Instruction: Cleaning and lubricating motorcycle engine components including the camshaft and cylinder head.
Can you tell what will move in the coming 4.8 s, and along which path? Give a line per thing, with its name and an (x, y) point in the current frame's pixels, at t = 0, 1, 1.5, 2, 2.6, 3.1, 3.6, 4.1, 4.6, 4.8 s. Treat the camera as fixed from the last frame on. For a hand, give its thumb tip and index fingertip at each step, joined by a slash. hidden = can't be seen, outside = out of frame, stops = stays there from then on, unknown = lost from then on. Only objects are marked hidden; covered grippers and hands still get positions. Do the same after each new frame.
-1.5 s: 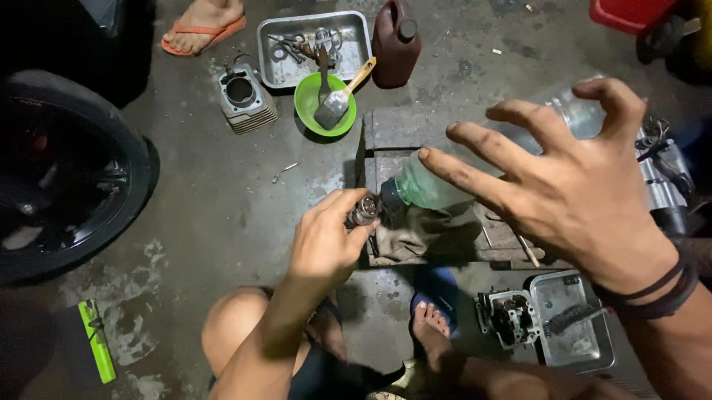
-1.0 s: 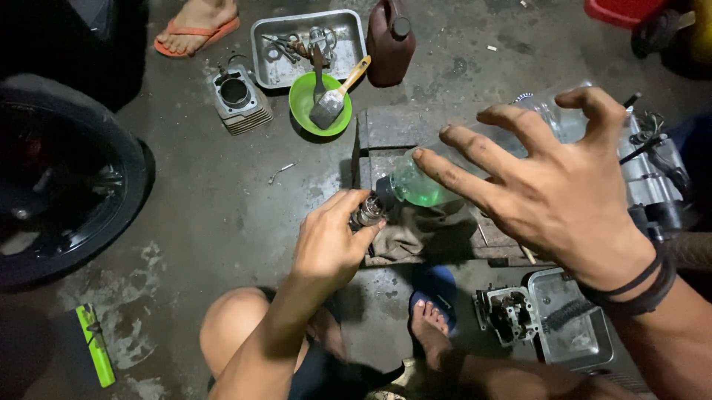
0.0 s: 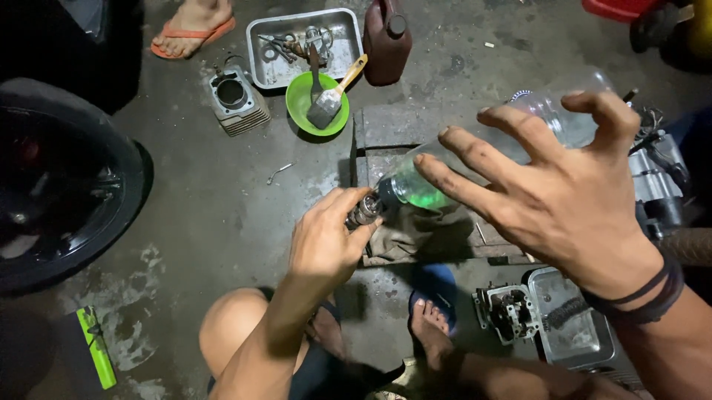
clear plastic bottle with black cap: (489, 142) (459, 96) (421, 100) stops
metal camshaft: (364, 211) (320, 199) (329, 207) (336, 212) (339, 227) (336, 233) (333, 225) (335, 231) (336, 245) (333, 233)
left hand: (373, 224)/(368, 191) (324, 175)/(337, 160) (336, 222)/(325, 196) (347, 228)/(333, 199) (354, 232)/(343, 211) (350, 253)/(338, 225) (346, 248)/(334, 221) (347, 252)/(338, 225) (348, 265)/(340, 238) (346, 260)/(335, 230)
right hand: (472, 152)/(421, 150) (445, 139)/(476, 55) (412, 127)/(442, 69) (400, 188)/(398, 166) (363, 212)/(365, 205) (369, 232)/(356, 214) (363, 230)/(359, 206) (366, 233)/(363, 218) (367, 257)/(353, 248) (365, 233)/(360, 223)

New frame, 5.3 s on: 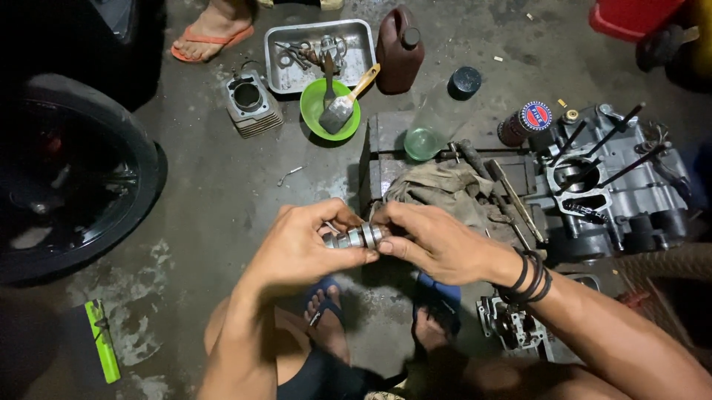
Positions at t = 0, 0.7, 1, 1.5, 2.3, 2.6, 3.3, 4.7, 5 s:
metal camshaft: (355, 238) (351, 228) (357, 233) (356, 237) (352, 228) (354, 227) (357, 223) (362, 231) (362, 231)
left hand: (365, 262)/(354, 235) (363, 243)/(362, 218) (370, 250)/(366, 213) (352, 235)/(347, 232) (343, 218)/(343, 226) (345, 216)/(345, 225) (345, 210)/(345, 223) (349, 214)/(350, 224) (353, 218)/(355, 226)
right hand: (383, 239)/(380, 233) (377, 248)/(374, 212) (379, 236)/(378, 226) (385, 246)/(371, 230) (373, 247)/(367, 214) (374, 236)/(372, 221) (368, 242)/(369, 210) (381, 227)/(376, 227) (378, 247)/(377, 222)

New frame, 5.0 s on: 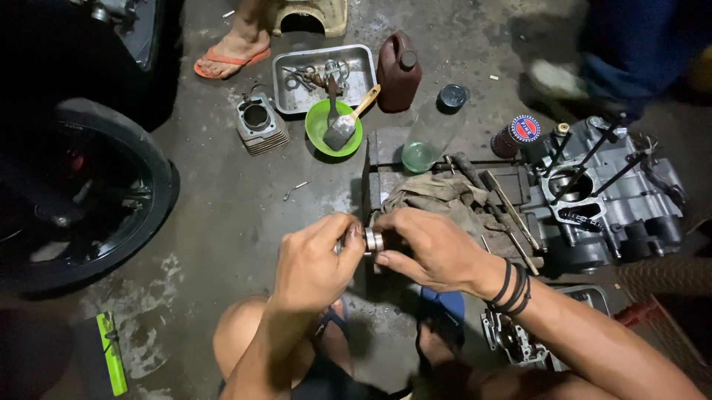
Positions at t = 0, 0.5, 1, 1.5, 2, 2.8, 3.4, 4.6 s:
metal camshaft: (366, 240) (366, 239) (369, 237) (368, 237) (370, 232) (372, 225) (372, 224) (350, 215)
dirty beige rag: (438, 200) (438, 200) (438, 200) (438, 200) (438, 200) (438, 200) (438, 200) (421, 210)
left hand: (357, 227)/(359, 234) (361, 228)/(362, 233) (360, 228)/(362, 231) (362, 226)/(363, 230) (360, 223)/(361, 227) (358, 212)/(362, 218) (362, 215)/(366, 219) (337, 205)/(345, 214)
right hand: (381, 255)/(380, 232) (387, 250)/(385, 233) (385, 260)/(384, 235) (385, 260)/(378, 229) (391, 250)/(386, 215) (409, 265)/(399, 230) (410, 268)/(408, 239) (411, 258)/(417, 245)

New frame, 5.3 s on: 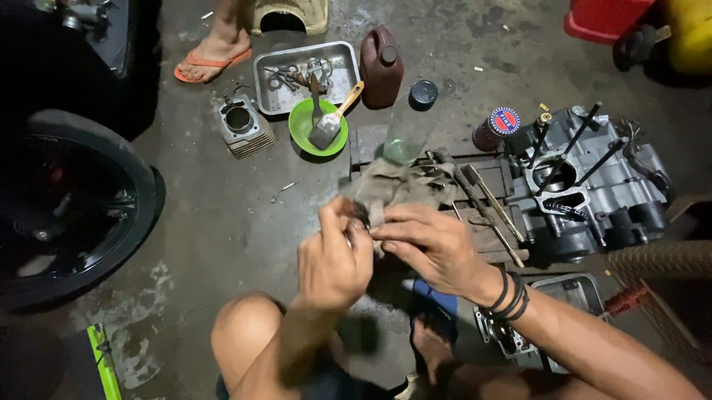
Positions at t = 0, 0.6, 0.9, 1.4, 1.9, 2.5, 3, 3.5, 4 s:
metal camshaft: (360, 220) (367, 230) (372, 240) (386, 250) (374, 243) (380, 225) (399, 203) (420, 199) (424, 207)
dirty beige rag: (398, 193) (384, 202) (390, 204) (383, 214) (396, 203) (402, 213) (411, 233) (394, 223) (396, 230)
left hand: (355, 221)/(349, 200) (357, 229)/(362, 216) (358, 224)/(358, 206) (420, 280)/(382, 220) (418, 288)/(361, 205) (430, 279)/(369, 201) (401, 225)/(397, 234) (405, 256)/(431, 230) (422, 279)/(410, 278)
right hand: (386, 242)/(377, 234) (385, 244)/(380, 235) (380, 259)/(375, 234) (393, 213)/(401, 225) (394, 252)/(382, 245) (395, 227)/(397, 201) (403, 214)/(407, 189) (448, 167)/(439, 183) (443, 180)/(437, 186)

